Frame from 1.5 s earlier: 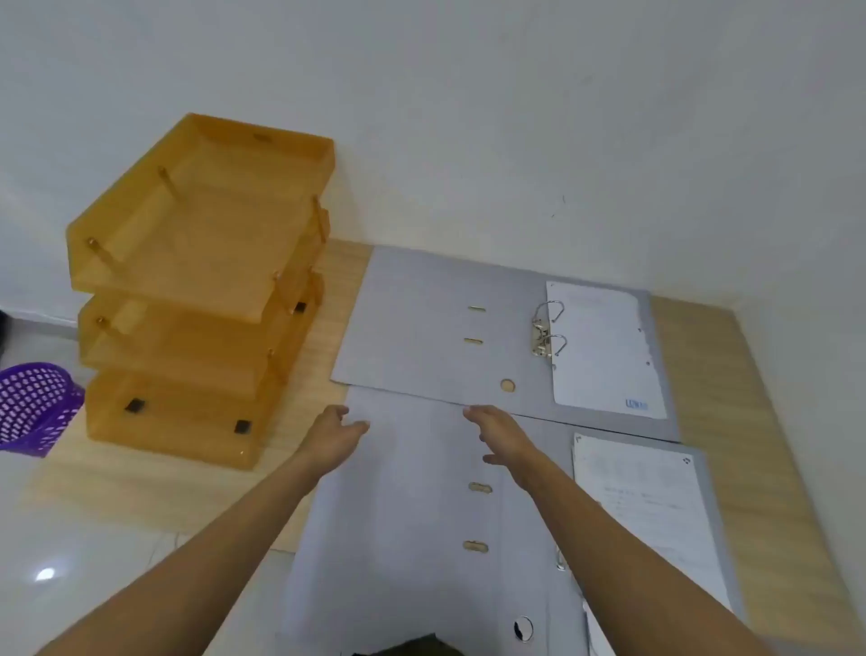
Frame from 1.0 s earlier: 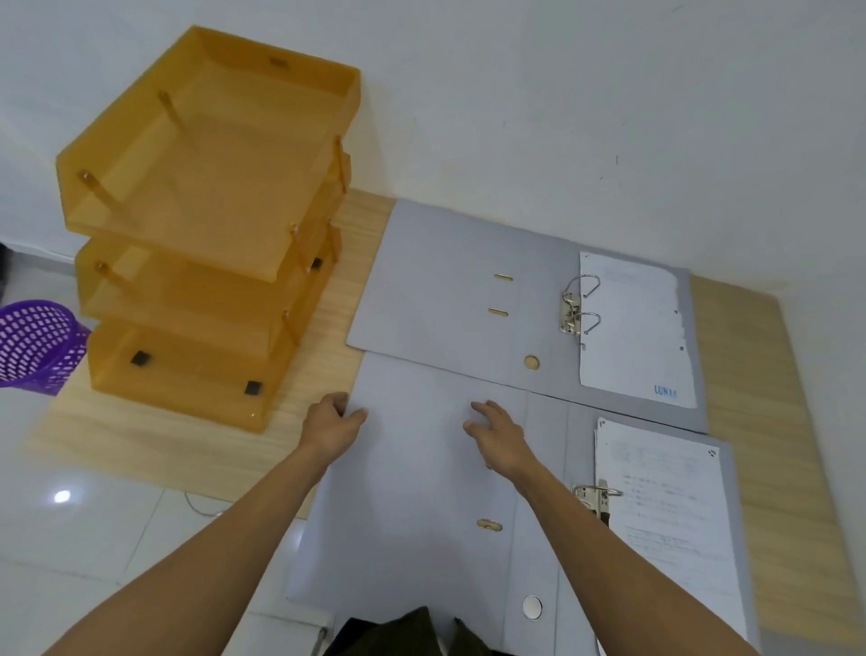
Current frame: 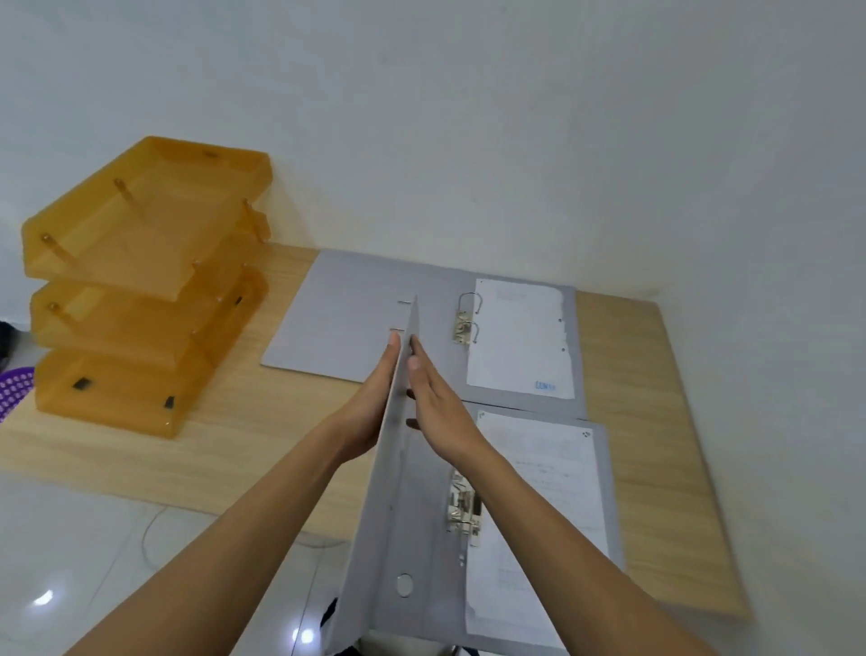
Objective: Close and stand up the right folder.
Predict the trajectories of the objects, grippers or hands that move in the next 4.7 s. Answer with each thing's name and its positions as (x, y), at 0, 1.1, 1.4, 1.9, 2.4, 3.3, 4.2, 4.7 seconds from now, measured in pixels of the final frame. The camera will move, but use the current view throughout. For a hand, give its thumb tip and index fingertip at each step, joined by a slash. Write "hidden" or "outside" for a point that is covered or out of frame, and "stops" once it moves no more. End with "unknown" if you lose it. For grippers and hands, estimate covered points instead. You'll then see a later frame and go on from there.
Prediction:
grey lever arch binder: (467, 521) (525, 529) (526, 529) (530, 544) (598, 498) (703, 371) (716, 318) (705, 316)
left hand: (405, 337)/(430, 350) (477, 479)/(457, 473) (482, 488)/(460, 471) (489, 440)/(501, 476) (635, 427)/(632, 423) (749, 415)/(724, 337) (771, 354)/(744, 285) (758, 357)/(734, 305)
right hand: (408, 353)/(410, 332) (607, 481)/(626, 470) (573, 493)/(593, 459) (569, 481)/(583, 468) (651, 390)/(652, 382) (773, 392)/(791, 364) (804, 349)/(822, 334) (789, 353)/(816, 337)

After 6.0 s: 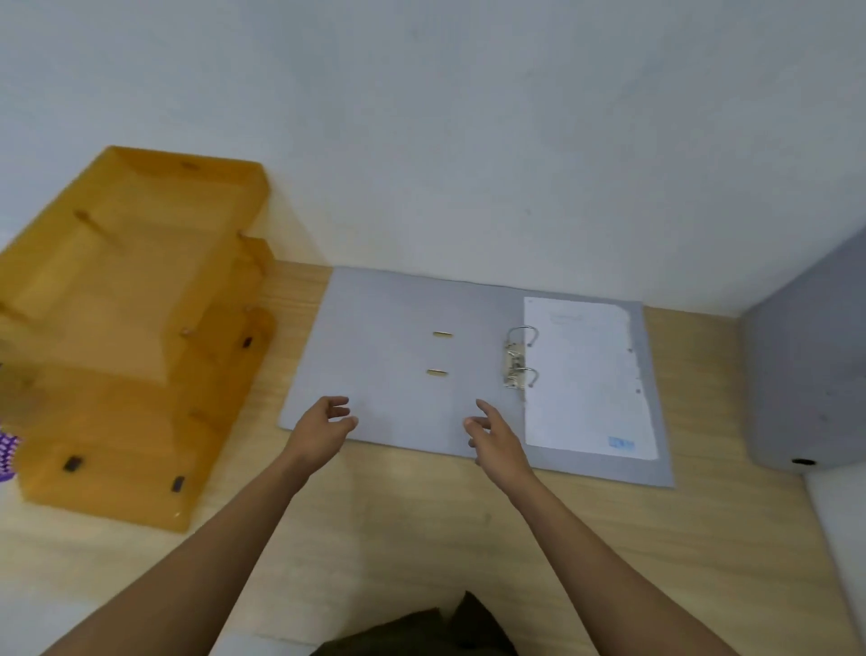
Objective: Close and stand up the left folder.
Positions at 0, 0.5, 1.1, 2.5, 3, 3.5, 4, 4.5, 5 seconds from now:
grey lever arch binder: (480, 372) (479, 372) (491, 366) (573, 406) (576, 418) (568, 420) (608, 429) (655, 364) (742, 400)
left hand: (353, 417)/(348, 403) (309, 406)/(278, 395) (337, 342)/(340, 332) (556, 443)/(506, 403) (578, 481)/(523, 420) (574, 448)/(543, 430) (658, 407)/(674, 417) (800, 454)/(758, 378) (841, 511)/(804, 414)
right hand: (467, 419)/(474, 401) (431, 401)/(440, 387) (410, 370)/(409, 356) (693, 443)/(688, 395) (654, 472)/(666, 422) (634, 473)/(638, 438) (683, 400)/(674, 373) (788, 401)/(807, 338) (851, 504)/outside

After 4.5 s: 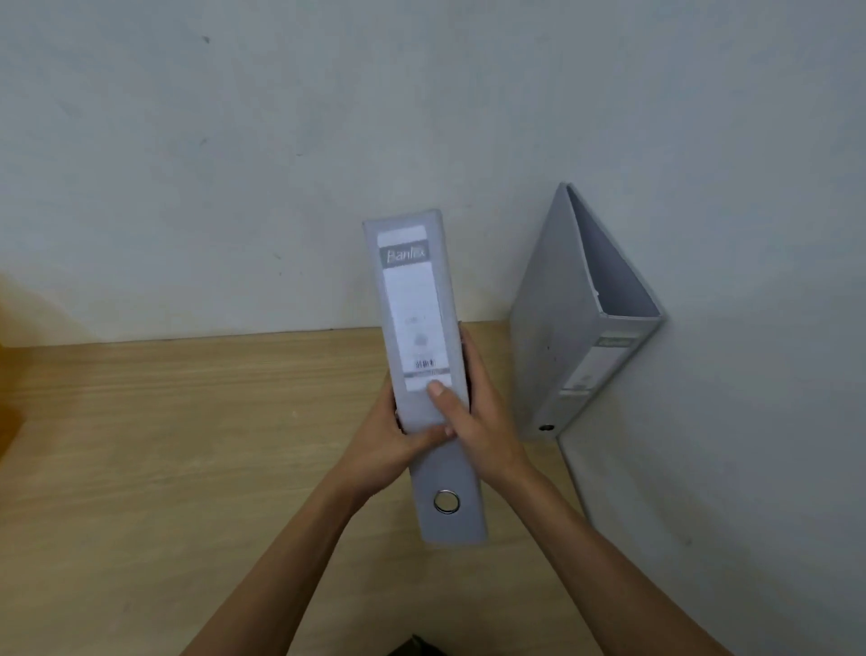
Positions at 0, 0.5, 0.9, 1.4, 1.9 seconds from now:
grey lever arch binder: (426, 372) (520, 388) (537, 359) (534, 330) (534, 325)
left hand: (453, 423)/(431, 366) (517, 462)/(492, 389) (536, 445)/(499, 357) (533, 407)/(507, 335) (529, 401)/(507, 340)
right hand: (426, 380)/(453, 327) (516, 454)/(529, 401) (547, 428)/(560, 400) (546, 392)/(561, 399) (545, 385)/(549, 400)

